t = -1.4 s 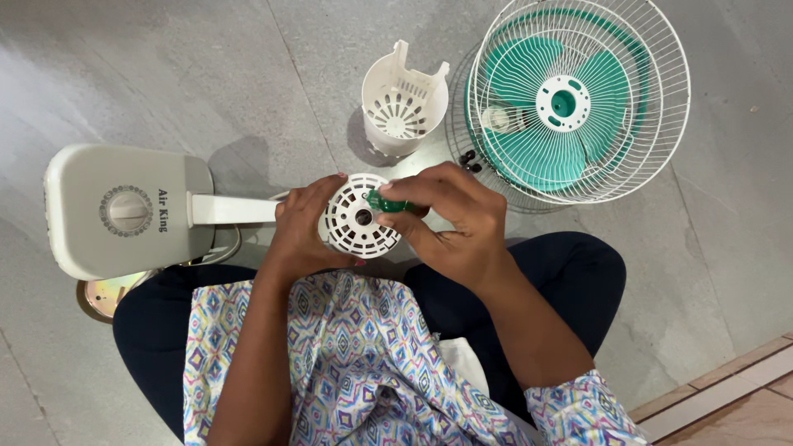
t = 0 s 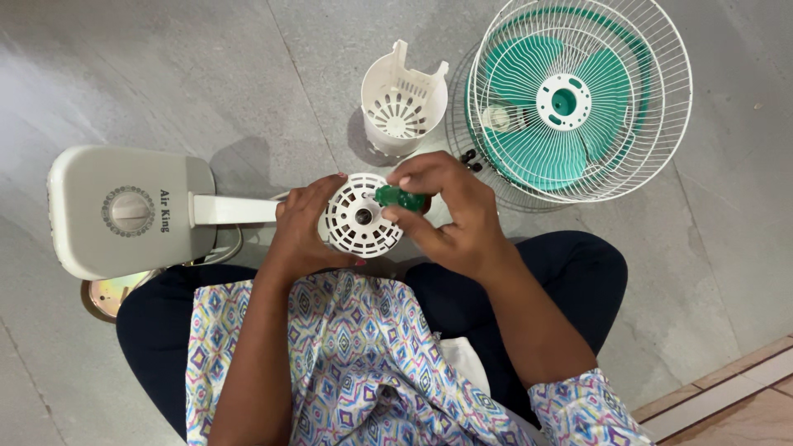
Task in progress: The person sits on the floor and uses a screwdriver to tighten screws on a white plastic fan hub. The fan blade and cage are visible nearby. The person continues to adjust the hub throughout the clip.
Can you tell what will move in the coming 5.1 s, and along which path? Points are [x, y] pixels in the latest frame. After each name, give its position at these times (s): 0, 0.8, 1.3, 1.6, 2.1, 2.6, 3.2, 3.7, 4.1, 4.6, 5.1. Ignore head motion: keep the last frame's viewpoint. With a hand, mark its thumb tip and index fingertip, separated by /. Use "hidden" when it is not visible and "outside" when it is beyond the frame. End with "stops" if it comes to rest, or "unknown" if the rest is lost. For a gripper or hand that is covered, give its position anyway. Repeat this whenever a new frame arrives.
green-handled screwdriver: [396, 198] [400, 192] [385, 201] [380, 215] [379, 194] [384, 211] [392, 195] [381, 204] [396, 198] [392, 217] [381, 227]
right hand: [386, 211]/[409, 187] [394, 207]/[408, 175] [394, 218]/[382, 187] [389, 228]/[377, 198] [382, 205]/[387, 177] [381, 224]/[360, 199] [376, 210]/[393, 177] [356, 222]/[385, 190] [367, 210]/[401, 188] [396, 237]/[366, 201] [381, 239]/[362, 210]

